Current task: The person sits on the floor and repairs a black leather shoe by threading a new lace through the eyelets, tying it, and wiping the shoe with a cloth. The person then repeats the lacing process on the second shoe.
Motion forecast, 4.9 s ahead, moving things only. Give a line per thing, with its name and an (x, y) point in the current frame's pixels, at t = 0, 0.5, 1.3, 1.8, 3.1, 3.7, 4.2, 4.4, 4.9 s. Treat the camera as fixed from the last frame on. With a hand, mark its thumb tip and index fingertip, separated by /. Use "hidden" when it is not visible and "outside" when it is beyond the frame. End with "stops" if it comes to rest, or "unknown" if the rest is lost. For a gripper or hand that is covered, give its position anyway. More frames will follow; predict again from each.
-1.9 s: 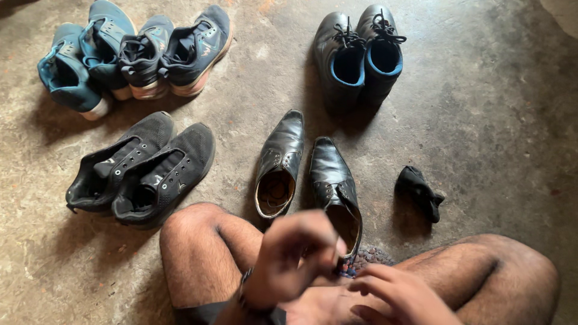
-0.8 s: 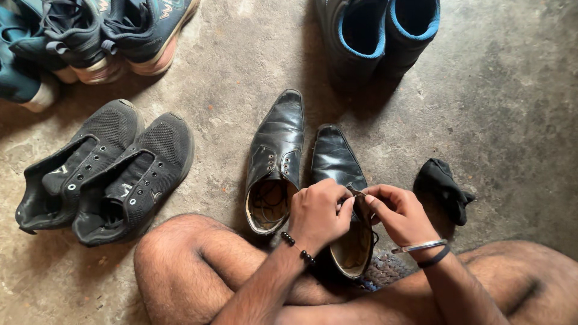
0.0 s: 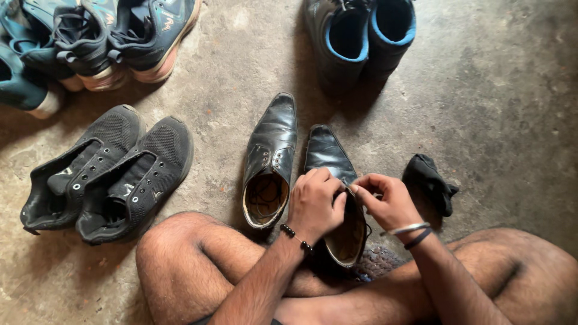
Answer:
black leather dress shoe: (337, 191) (334, 191) (337, 194) (342, 194) (343, 192) (343, 193) (350, 196) (343, 198) (336, 198)
left hand: (345, 195)/(339, 191) (344, 194)/(339, 191) (345, 204)/(341, 165) (348, 209)/(341, 166) (330, 209)/(339, 168) (330, 207)/(328, 168) (345, 219)/(341, 199) (359, 236)/(353, 231) (329, 215)/(323, 195)
right hand: (355, 189)/(352, 188) (355, 193)/(349, 188) (399, 192)/(405, 192) (374, 205)/(371, 187) (362, 200)/(363, 193) (366, 202)/(372, 198) (372, 205)/(373, 200) (372, 216)/(378, 201) (366, 238)/(374, 237)

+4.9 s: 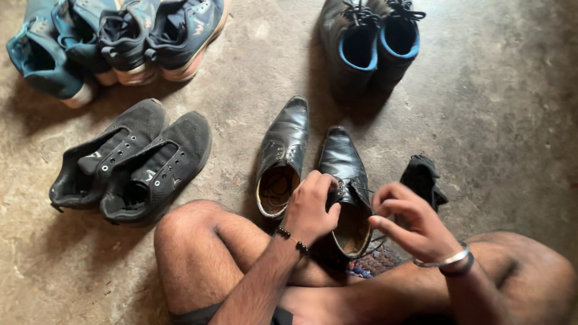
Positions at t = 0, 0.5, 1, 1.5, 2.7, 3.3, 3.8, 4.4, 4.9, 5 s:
thin black shoelace: (356, 190) (346, 183) (357, 180) (362, 181) (342, 187) (339, 194) (357, 190) (349, 186) (353, 185) (354, 188)
left hand: (339, 205)/(334, 186) (350, 196)/(332, 183) (339, 184)/(336, 186) (337, 184)/(336, 186) (333, 182)/(330, 181) (206, 259)/(195, 254) (343, 190)/(339, 185) (326, 190)/(321, 189) (309, 213)/(304, 216) (300, 213)/(304, 219)
right hand: (374, 224)/(380, 224) (380, 173)/(370, 162) (423, 158)/(420, 139) (416, 167)/(412, 157) (351, 189)/(354, 176) (376, 200)/(377, 195) (381, 196)/(383, 191) (381, 192)/(383, 189) (378, 198)/(380, 194) (377, 197)/(379, 191)

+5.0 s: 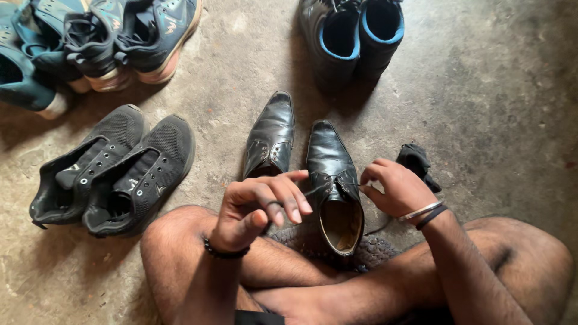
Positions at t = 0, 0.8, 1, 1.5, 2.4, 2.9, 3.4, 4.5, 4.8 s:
thin black shoelace: (333, 183) (344, 182) (349, 183) (346, 179) (352, 181) (353, 181) (351, 182) (354, 182) (356, 183)
left hand: (269, 217)/(276, 222) (341, 194)/(338, 187) (341, 192)/(344, 181) (342, 192)/(342, 189) (349, 179)/(348, 175) (348, 181)/(347, 176) (351, 195)/(347, 191) (354, 187)/(350, 184) (352, 193)/(350, 176)

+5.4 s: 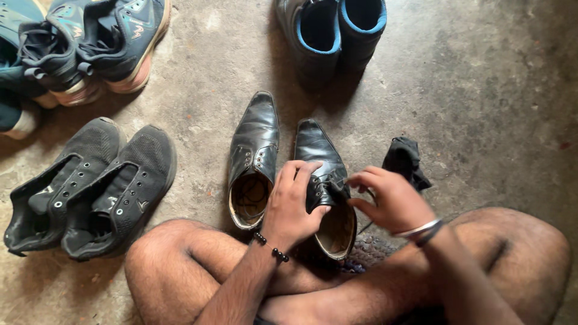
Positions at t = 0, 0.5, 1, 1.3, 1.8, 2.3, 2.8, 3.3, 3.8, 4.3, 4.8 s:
thin black shoelace: (336, 184) (336, 184) (342, 183) (339, 184) (343, 182) (339, 184) (325, 185) (322, 188) (319, 187) (318, 190) (310, 190)
left hand: (326, 208)/(319, 161) (314, 205)/(319, 162) (313, 204)/(316, 165) (317, 205)/(316, 164) (326, 198)/(310, 192) (317, 193)/(311, 195) (310, 191)/(310, 183) (310, 191)/(312, 183) (308, 190)/(310, 185) (308, 192)/(309, 188) (176, 281)/(168, 277)
right hand: (356, 201)/(354, 184) (348, 205)/(354, 197) (362, 199)/(364, 190) (356, 185)/(354, 178) (400, 172)/(386, 172) (390, 153)/(386, 120) (337, 190)/(333, 182) (329, 195)/(326, 188) (323, 194)/(324, 189) (318, 196)/(323, 187) (366, 204)/(364, 189)

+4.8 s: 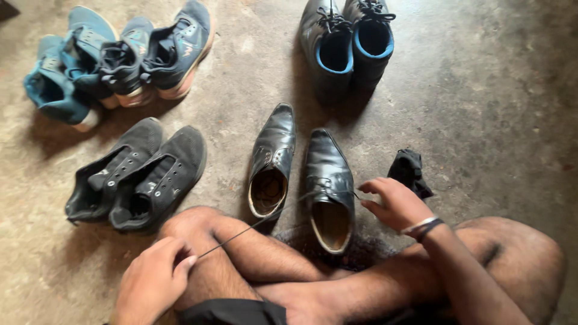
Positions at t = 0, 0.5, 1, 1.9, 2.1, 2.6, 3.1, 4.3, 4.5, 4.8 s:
black leather dress shoe: (329, 189) (341, 191) (337, 186) stops
thin black shoelace: (316, 191) (338, 188) (338, 188) (334, 181) (336, 177) (336, 169) (335, 173) (333, 185) (331, 186) (335, 188)
left hand: (198, 256)/(192, 252) (331, 218)/(321, 177) (324, 206)/(317, 194) (305, 184)/(310, 195) (338, 173)/(349, 161) (329, 165)/(346, 149) (330, 165)/(320, 141) (276, 194)/(268, 191) (292, 189)/(282, 177) (332, 196)/(321, 183)
right hand: (364, 203)/(362, 190) (353, 210)/(359, 184) (356, 200)/(361, 192) (394, 172)/(388, 184) (365, 155)/(354, 152) (344, 173)/(340, 154) (348, 164)/(349, 147) (388, 174)/(391, 164) (378, 177)/(383, 167) (345, 195)/(347, 187)

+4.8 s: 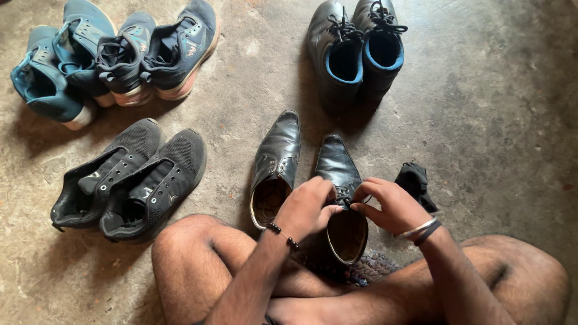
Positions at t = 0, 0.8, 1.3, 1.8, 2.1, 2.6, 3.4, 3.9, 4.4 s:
thin black shoelace: (344, 200) (344, 192) (348, 186) (343, 186) (341, 187) (343, 191) (340, 193) (341, 198) (344, 192)
left hand: (340, 208)/(330, 194) (337, 189)/(341, 188) (342, 187)/(344, 184) (340, 192)/(336, 179) (340, 189)/(333, 173) (337, 187)/(334, 170) (337, 187)/(330, 168) (318, 188)/(313, 172) (338, 220)/(323, 223)
right hand: (353, 207)/(356, 198) (376, 189)/(368, 192) (360, 180)/(353, 177) (352, 187)/(348, 179) (349, 188)/(345, 174) (349, 188)/(348, 178) (350, 198)/(351, 189) (366, 205)/(365, 196) (362, 224)/(371, 222)

